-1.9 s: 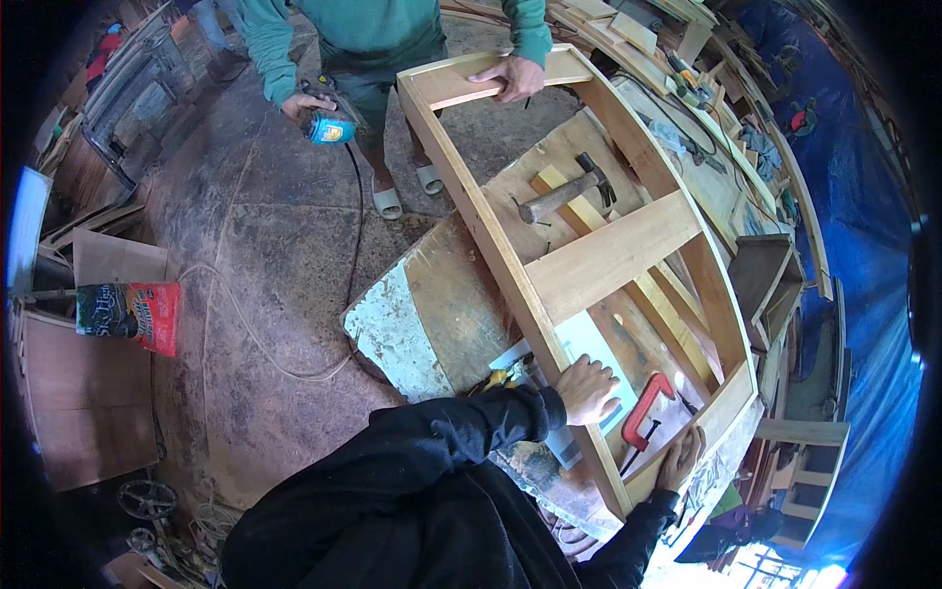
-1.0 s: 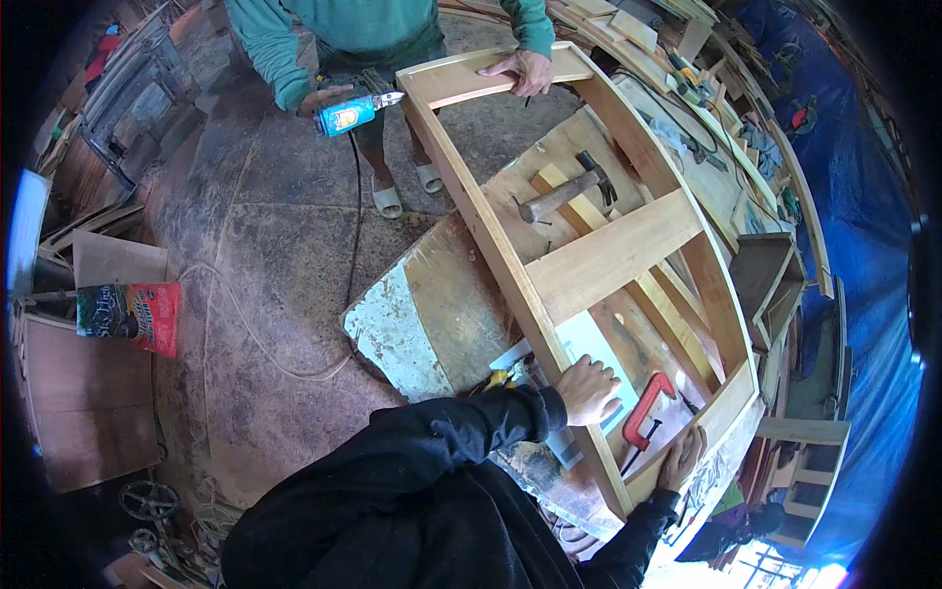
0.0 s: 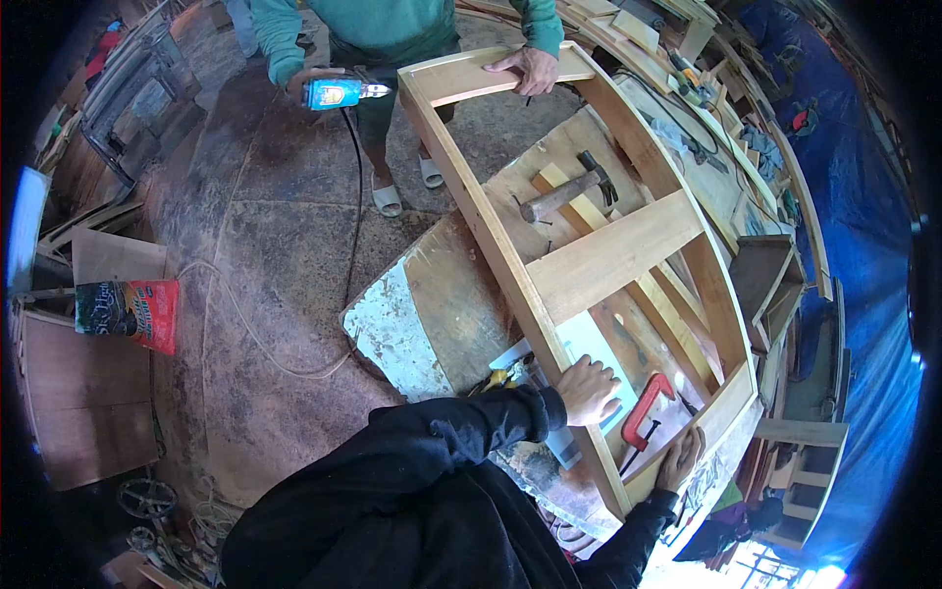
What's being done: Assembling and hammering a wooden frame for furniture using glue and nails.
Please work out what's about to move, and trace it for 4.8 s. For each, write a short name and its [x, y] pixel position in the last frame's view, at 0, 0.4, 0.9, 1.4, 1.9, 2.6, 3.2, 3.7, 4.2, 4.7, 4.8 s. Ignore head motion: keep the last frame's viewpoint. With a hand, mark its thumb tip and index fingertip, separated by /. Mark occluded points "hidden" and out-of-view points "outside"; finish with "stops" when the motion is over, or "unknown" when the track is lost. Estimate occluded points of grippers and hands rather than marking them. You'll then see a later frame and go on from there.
wooden furniture frame: [614, 258] [614, 257] [614, 258] [613, 258] [615, 259] [612, 257] [605, 250] stops
left hand: [617, 402]/[607, 388] [616, 402]/[606, 389] [616, 403]/[606, 390] [615, 403]/[606, 389] [615, 402]/[606, 388] [616, 402]/[605, 387] [615, 398]/[606, 382] [611, 403]/[589, 396] stops

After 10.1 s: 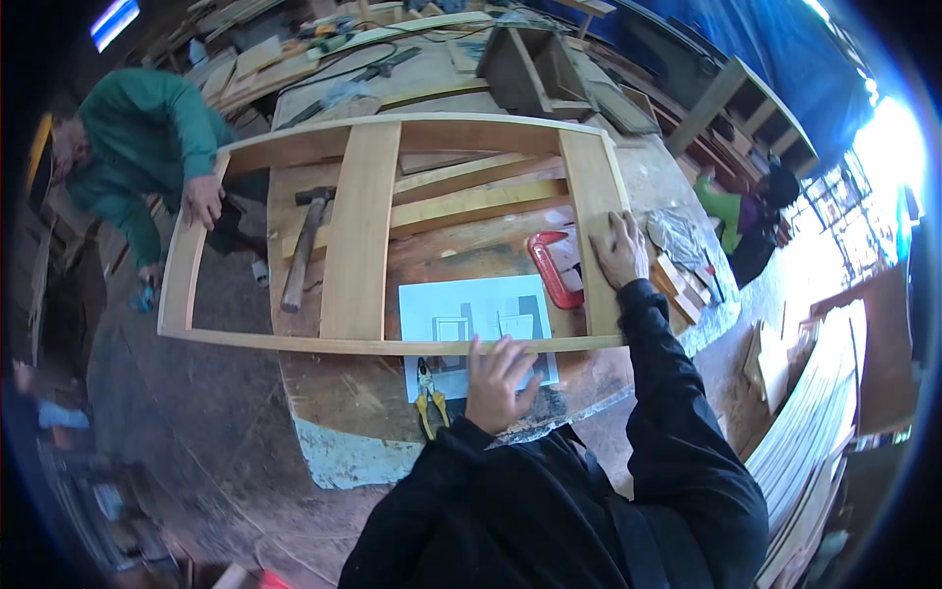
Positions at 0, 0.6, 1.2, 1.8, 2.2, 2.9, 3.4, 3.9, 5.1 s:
wooden furniture frame: [362, 230] [370, 225] [377, 235] [380, 230] [382, 227] [376, 226] [383, 221] stops
left hand: [538, 377]/[529, 356] [551, 411]/[541, 374] [556, 408]/[549, 367] [560, 402]/[547, 361] [559, 401]/[552, 360] [566, 392]/[553, 363] [567, 391]/[556, 363] [569, 393]/[552, 356] [555, 396]/[550, 369]
right hand: [595, 237]/[616, 214] [602, 238]/[623, 215] [611, 233]/[625, 211] stops

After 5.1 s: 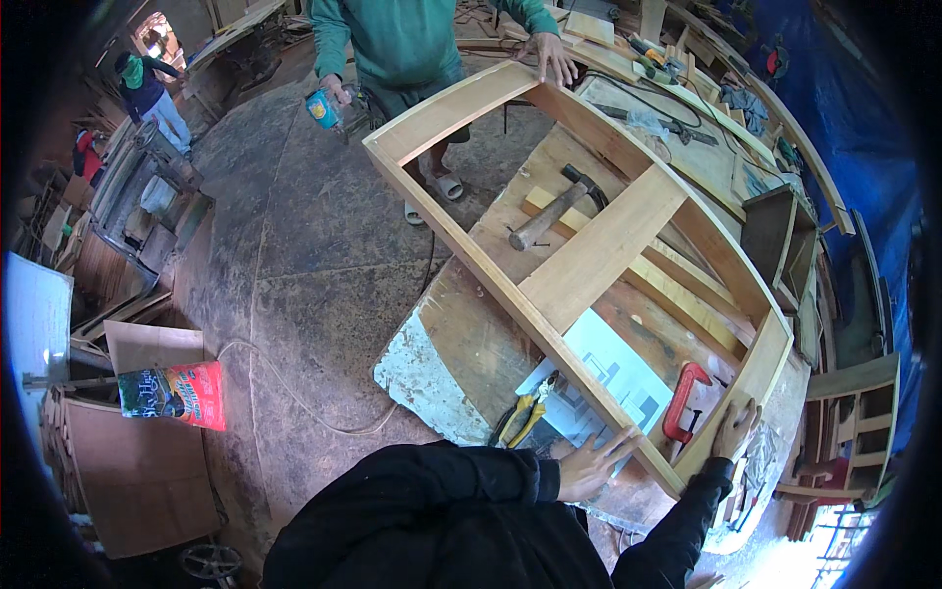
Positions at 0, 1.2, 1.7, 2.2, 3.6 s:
wooden furniture frame: [605, 249] [599, 259] [595, 275] stops
left hand: [599, 481]/[615, 460] [599, 490]/[605, 476] [615, 464]/[629, 438] [609, 461]/[631, 434] [608, 460]/[630, 433]

